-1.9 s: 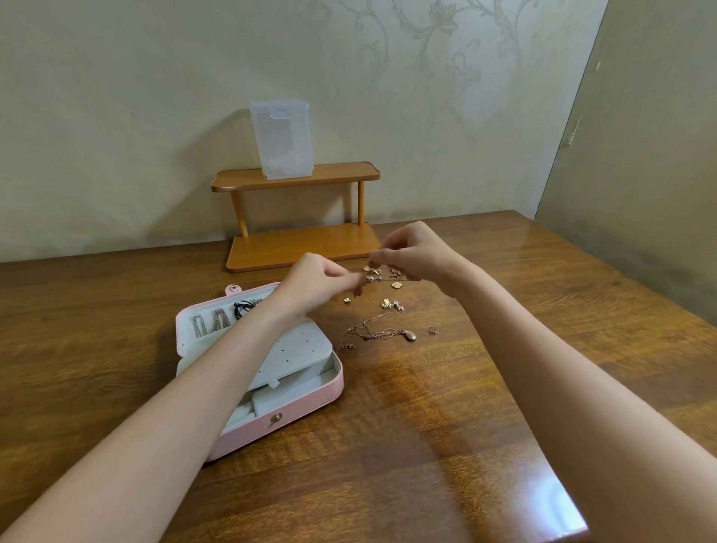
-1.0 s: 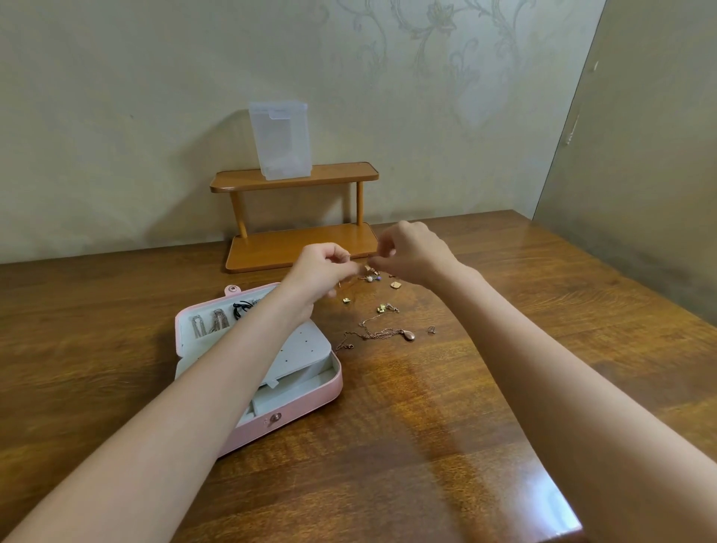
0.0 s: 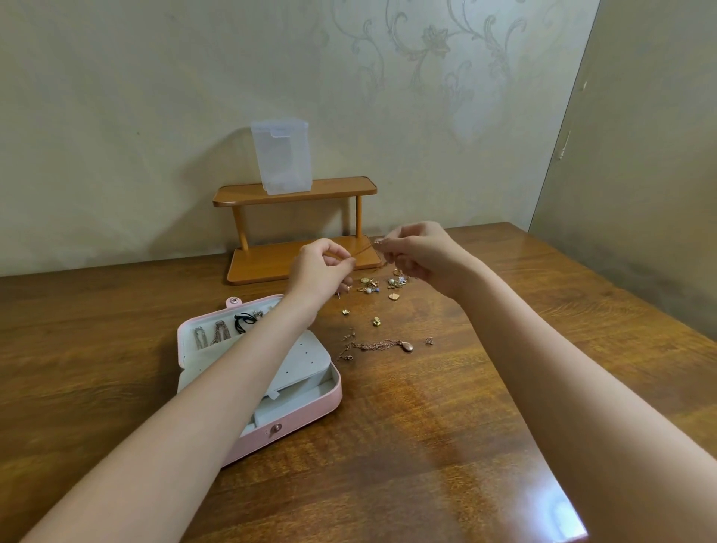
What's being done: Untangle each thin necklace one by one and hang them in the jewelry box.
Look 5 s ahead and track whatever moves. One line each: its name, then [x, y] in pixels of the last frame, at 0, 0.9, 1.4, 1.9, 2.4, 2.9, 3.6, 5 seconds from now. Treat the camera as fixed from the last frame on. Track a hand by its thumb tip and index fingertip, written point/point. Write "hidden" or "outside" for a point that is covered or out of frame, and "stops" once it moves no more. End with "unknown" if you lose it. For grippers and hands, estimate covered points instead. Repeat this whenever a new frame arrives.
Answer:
thin gold chain necklace: [363, 252] [364, 281] [362, 274] [365, 270] [364, 267] [370, 256] [373, 251] [377, 275]
left hand: [353, 255]/[349, 253] [334, 236]/[352, 262] [338, 227]/[359, 257] [331, 238]/[348, 251] [353, 220]/[366, 255] [347, 252]/[352, 255] [354, 236]/[365, 267] [360, 275]/[364, 286]
right hand: [374, 248]/[382, 251] [374, 295]/[369, 289] [370, 284]/[375, 288] [364, 296]/[371, 301] [366, 276]/[370, 296] [408, 227]/[383, 241] [402, 250]/[389, 240] [391, 243]/[390, 252]

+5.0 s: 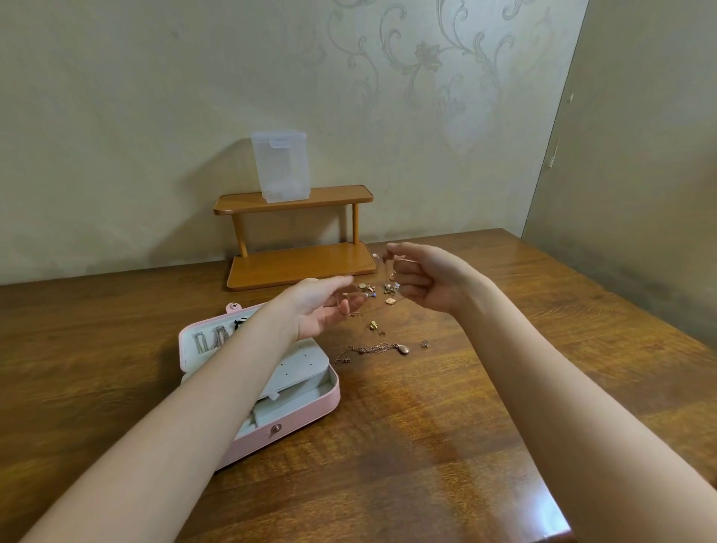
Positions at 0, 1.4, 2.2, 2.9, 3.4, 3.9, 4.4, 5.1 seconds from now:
thin gold chain necklace: [373, 280] [363, 292] [362, 257] [374, 249] [362, 247] [371, 247] [374, 270] [380, 272]
left hand: [356, 280]/[360, 290] [359, 250]/[336, 289] [348, 235]/[344, 298] [341, 227]/[382, 262] [332, 226]/[378, 267] [331, 223]/[378, 263] [318, 219]/[369, 267] [326, 218]/[364, 266]
right hand: [387, 249]/[385, 258] [364, 290]/[360, 288] [388, 258]/[380, 233] [390, 251]/[392, 244] [383, 250]/[386, 240] [379, 253]/[382, 244] [393, 262]/[391, 253] [412, 267]/[404, 262]

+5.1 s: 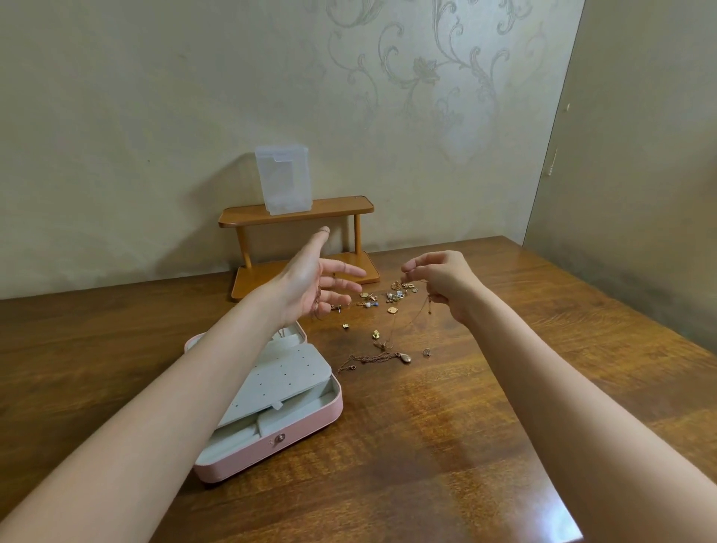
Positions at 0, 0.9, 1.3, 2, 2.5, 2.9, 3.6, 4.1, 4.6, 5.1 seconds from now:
pink jewelry box: [267, 394] [267, 394] [267, 394] [267, 394] [267, 394] [267, 394] [263, 376] stops
thin gold chain necklace: [381, 282] [354, 250] [303, 268] [227, 307] [228, 302] [213, 292] [215, 266] [247, 258] [281, 281] [281, 289]
left hand: [327, 230]/[365, 276] [341, 279]/[351, 284] [270, 267]/[275, 273] [220, 307]/[235, 301] [200, 331]/[203, 326] [202, 312]/[205, 317] [191, 309]/[180, 280] [229, 294]/[233, 256] [276, 292]/[254, 244] [289, 287]/[262, 249]
right hand: [412, 276]/[404, 271] [360, 211]/[359, 201] [361, 277]/[353, 274] [211, 285]/[214, 317] [246, 272]/[252, 271] [201, 255]/[204, 253] [200, 233]/[203, 229] [230, 222]/[236, 218] [272, 237]/[274, 233] [265, 252]/[270, 249]

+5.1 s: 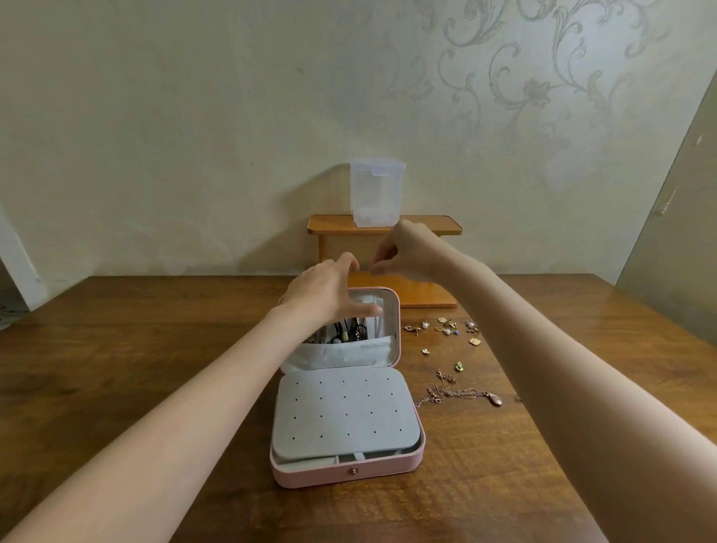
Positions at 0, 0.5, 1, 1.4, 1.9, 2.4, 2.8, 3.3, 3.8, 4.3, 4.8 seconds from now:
pink jewelry box: [346, 391] [345, 391] [345, 390] [344, 391] [345, 392] [346, 392] [345, 391] [345, 393] [345, 393] [345, 392] [340, 405]
thin gold chain necklace: [376, 307] [382, 316] [383, 316] [385, 317] [378, 320] [382, 319] [385, 319] [383, 321] [378, 322] [383, 342] [383, 342]
left hand: [384, 305]/[358, 262] [379, 288]/[364, 282] [378, 289]/[364, 283] [381, 291]/[362, 285] [383, 297]/[362, 282] [383, 285]/[364, 283] [391, 291]/[362, 285] [378, 289]/[359, 282] [374, 286]/[359, 280] [379, 291]/[358, 282] [353, 318]/[344, 318]
right hand: [367, 267]/[369, 264] [372, 287]/[380, 287] [385, 281]/[393, 283] [392, 311]/[395, 313] [371, 289]/[369, 294] [386, 282]/[393, 282] [393, 285]/[401, 289] [388, 307]/[383, 311] [381, 307]/[377, 304] [387, 326]/[377, 326] [450, 347]/[441, 351]

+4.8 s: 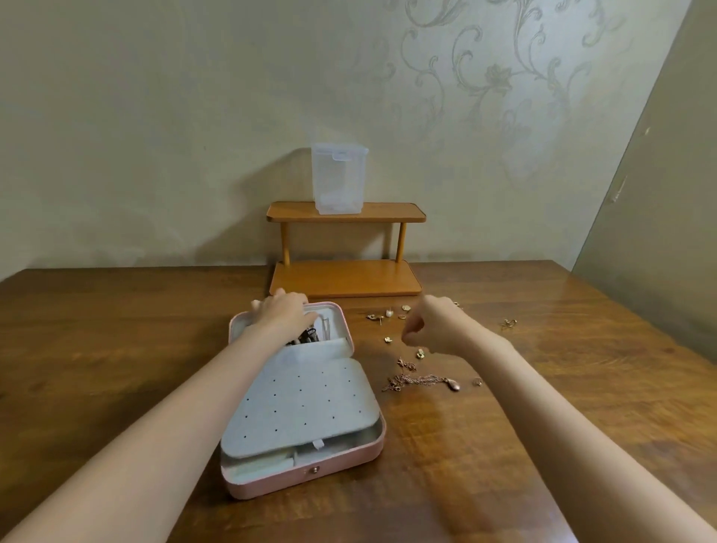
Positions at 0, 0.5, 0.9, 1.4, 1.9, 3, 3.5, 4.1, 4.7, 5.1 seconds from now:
rose-gold necklace with oval pendant: [423, 380] [428, 375] [482, 336] [511, 330] [505, 321] [494, 364] [484, 360] [461, 347] [464, 358] [446, 341]
left hand: [315, 308]/[306, 308] [350, 294]/[353, 292] [424, 312]/[430, 300] [418, 283]/[423, 281] [390, 258]/[397, 261] [426, 314]/[424, 315] [416, 310]/[420, 319] [408, 302]/[410, 305] [416, 304]/[415, 314] [401, 294]/[401, 298]
right hand: [411, 335]/[403, 338] [410, 353]/[410, 355] [423, 298]/[422, 304] [437, 291]/[426, 295] [444, 299]/[436, 298] [427, 319]/[422, 325] [423, 319]/[418, 323] [412, 305]/[413, 288] [405, 313]/[410, 292] [402, 298]/[405, 276]

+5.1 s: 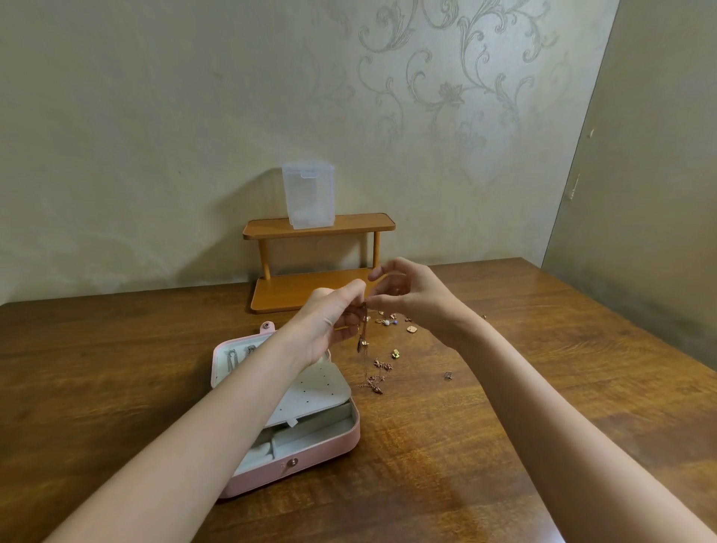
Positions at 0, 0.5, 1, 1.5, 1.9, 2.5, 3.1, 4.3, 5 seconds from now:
rose-gold necklace with oval pendant: [364, 326] [368, 331] [367, 323] [369, 327] [373, 325] [378, 323] [374, 322] [376, 325] [378, 339]
left hand: [365, 297]/[365, 301] [370, 301]/[370, 313] [366, 296]/[371, 299] [371, 295]/[364, 286] [364, 298]/[368, 294] [376, 299]/[377, 297] [373, 294]/[374, 296] [379, 304]/[379, 292] [379, 318]/[377, 294]
right hand: [366, 301]/[368, 281] [369, 307]/[370, 289] [366, 304]/[366, 279] [369, 307]/[370, 283] [372, 301]/[375, 283] [376, 295]/[377, 280] [377, 292]/[377, 279] [377, 298]/[379, 280] [374, 308]/[374, 294]

